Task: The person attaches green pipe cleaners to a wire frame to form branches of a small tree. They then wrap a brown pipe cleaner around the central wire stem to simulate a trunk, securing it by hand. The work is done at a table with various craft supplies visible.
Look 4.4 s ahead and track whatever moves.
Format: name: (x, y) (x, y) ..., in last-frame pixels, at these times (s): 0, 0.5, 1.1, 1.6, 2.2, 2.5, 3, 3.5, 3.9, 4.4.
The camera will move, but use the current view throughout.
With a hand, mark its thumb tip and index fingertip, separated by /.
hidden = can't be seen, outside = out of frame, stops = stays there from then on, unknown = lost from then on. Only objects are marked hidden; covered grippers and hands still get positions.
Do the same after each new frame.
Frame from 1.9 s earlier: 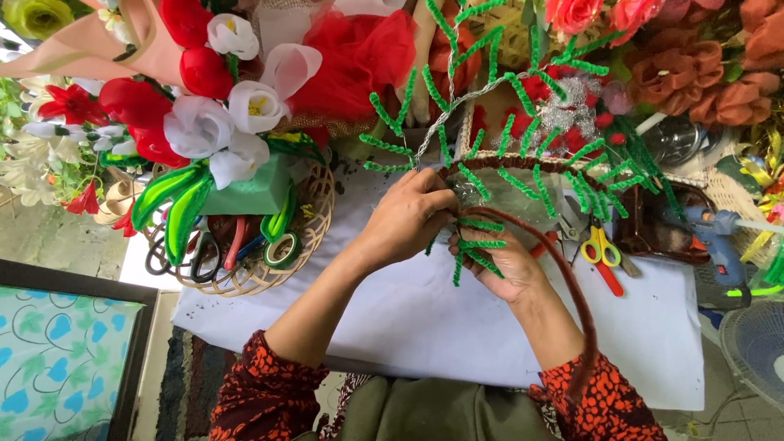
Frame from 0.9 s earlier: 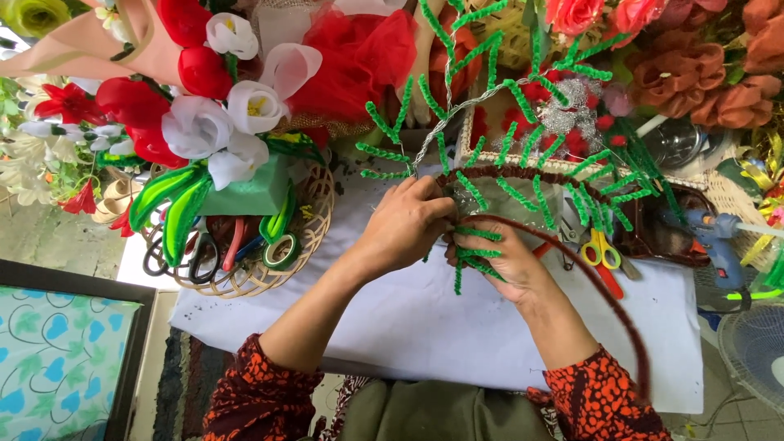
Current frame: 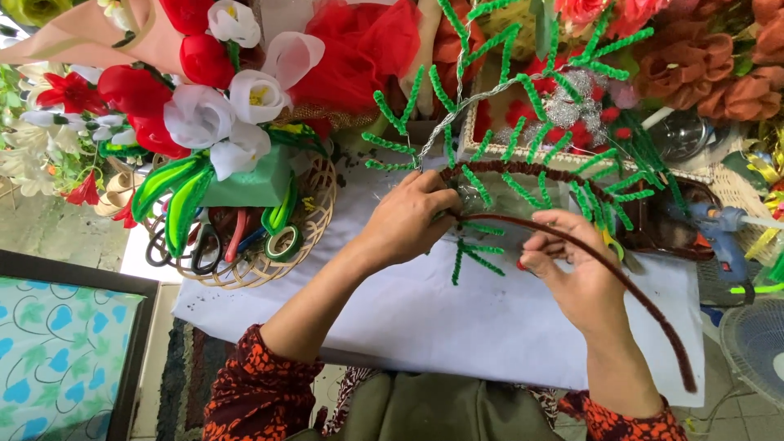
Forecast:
brown pipe cleaner: (606, 263) (608, 277) (586, 305) (574, 306) (614, 292) (609, 254) (561, 263) (584, 250) (532, 239) (504, 236)
left hand: (448, 222)/(451, 215) (447, 221)/(458, 209) (453, 226)/(461, 215) (453, 228)/(460, 230) (457, 242)/(461, 237) (456, 237)/(463, 232) (452, 227)/(461, 229) stops
right hand: (518, 258)/(535, 216) (558, 232)/(516, 246) (510, 243)/(495, 244) (486, 234)/(474, 237) (529, 232)/(511, 236) (546, 218)/(530, 219) (531, 240)/(526, 237) (528, 301)/(522, 303) (521, 240)/(526, 221) (501, 248)/(490, 243)

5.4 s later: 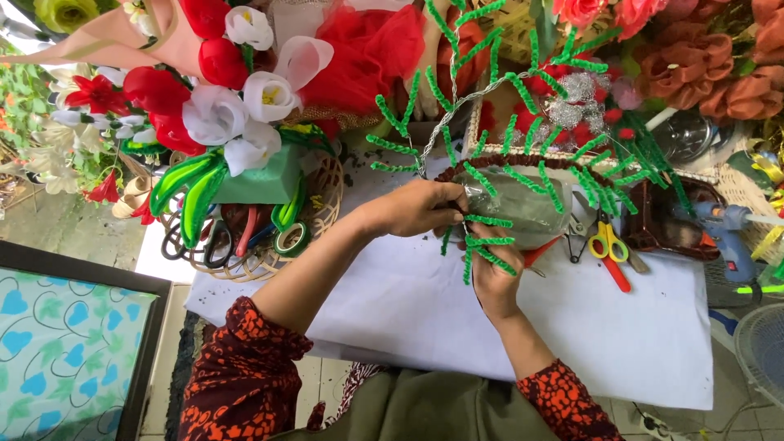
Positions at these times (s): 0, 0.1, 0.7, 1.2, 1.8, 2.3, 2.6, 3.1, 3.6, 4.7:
brown pipe cleaner: (480, 300) (479, 300) (477, 303) (469, 312) (465, 302) (465, 299) (471, 296) (472, 301) (472, 306) (480, 239)
right hand: (472, 238)/(471, 222) (473, 238)/(472, 221) (478, 229)/(484, 220) (473, 235)/(475, 226) (477, 228)/(487, 224) (481, 230)/(482, 229) (477, 227)/(477, 228) (467, 226)/(466, 225) (466, 240)/(466, 242) (487, 253)/(478, 247)

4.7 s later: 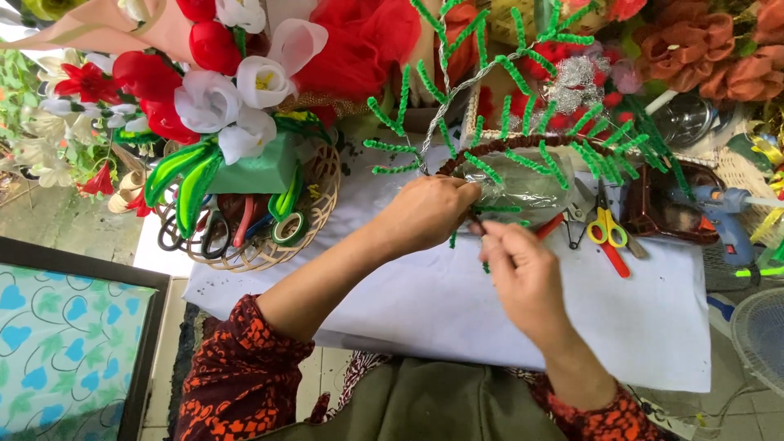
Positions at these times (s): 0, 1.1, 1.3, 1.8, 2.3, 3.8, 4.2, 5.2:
brown pipe cleaner: (480, 225) (555, 227) (547, 225) (532, 231) (497, 285) (476, 298) (489, 307) (493, 309)
left hand: (461, 205)/(473, 199) (465, 206)/(462, 203) (464, 205)/(462, 202) (458, 198)/(459, 193) (458, 198)/(459, 192) (462, 198)/(457, 192) (468, 202)/(465, 197) (458, 205)/(458, 211)
right hand: (488, 239)/(478, 233) (529, 219)/(526, 215) (525, 213)/(520, 209) (507, 220)/(510, 212) (485, 217)/(482, 224) (459, 229)/(456, 231) (470, 243)/(470, 226) (477, 245)/(470, 233)

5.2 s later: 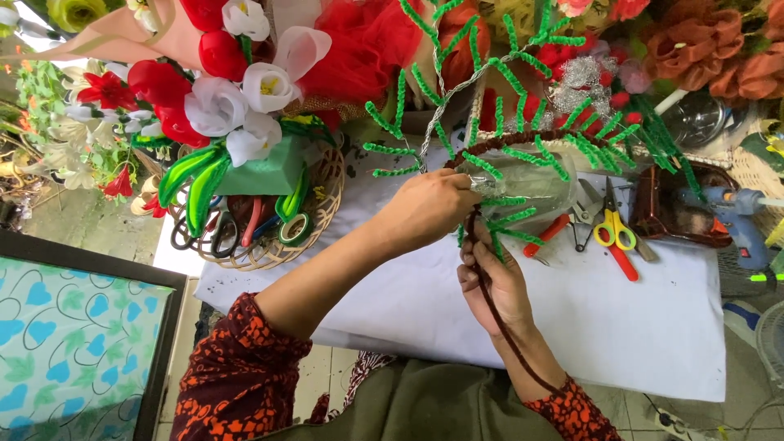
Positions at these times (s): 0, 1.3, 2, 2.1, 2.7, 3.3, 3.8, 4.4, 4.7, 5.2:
brown pipe cleaner: (492, 309) (506, 312) (514, 200) (513, 205) (544, 205) (516, 225) (506, 277) (500, 306) (496, 307) (485, 323)
left hand: (458, 204)/(459, 210) (471, 205)/(462, 212) (471, 209)/(457, 208) (471, 208)/(458, 208) (470, 210)/(465, 206) (470, 207)/(470, 201) (464, 205)/(466, 199) (473, 211)/(472, 205) (469, 208)/(472, 204) (470, 214)/(472, 212)
right hand: (477, 245)/(470, 232) (479, 295)/(488, 222) (555, 199)/(528, 196) (558, 205)/(529, 201) (533, 208)/(519, 198) (507, 227)/(503, 221) (490, 218)/(487, 212) (470, 241)/(466, 237) (469, 245)/(464, 237) (477, 270)/(468, 261)

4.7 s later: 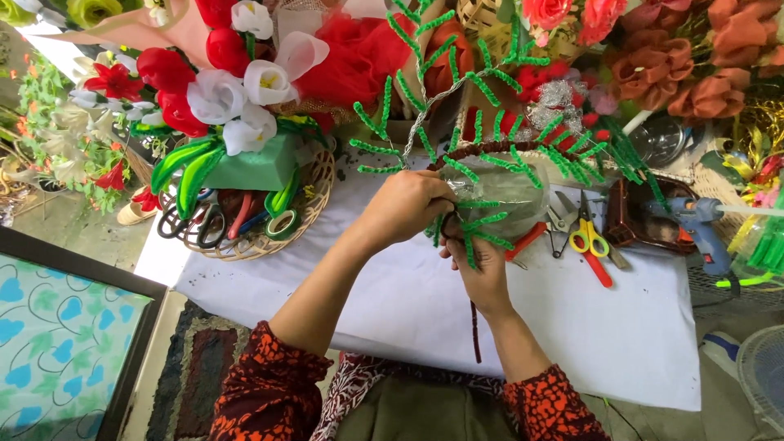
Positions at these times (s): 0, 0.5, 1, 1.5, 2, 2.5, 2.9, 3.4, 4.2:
wire tree with green pipe cleaner branches: (467, 138) (464, 145) (463, 154) (460, 152) (461, 154) (456, 150) (457, 155) (458, 150) (457, 140)
brown pipe cleaner: (473, 304) (462, 318) (495, 307) (533, 286) (587, 275) (532, 281) (513, 268) (506, 231) (498, 222)
left hand: (449, 205)/(452, 202) (450, 211)/(452, 210) (449, 223)/(451, 222) (452, 222)/(454, 218) (454, 227)/(452, 221) (448, 224)/(448, 219) (447, 227)/(449, 222) (450, 221)/(449, 213) (442, 209)/(440, 206)
right hand: (448, 243)/(444, 236) (455, 266)/(447, 258) (479, 235)/(470, 224) (503, 232)/(496, 227) (513, 220)/(505, 218) (504, 246)/(501, 224) (508, 261)/(510, 236) (493, 231)/(504, 211) (491, 223)/(485, 215)

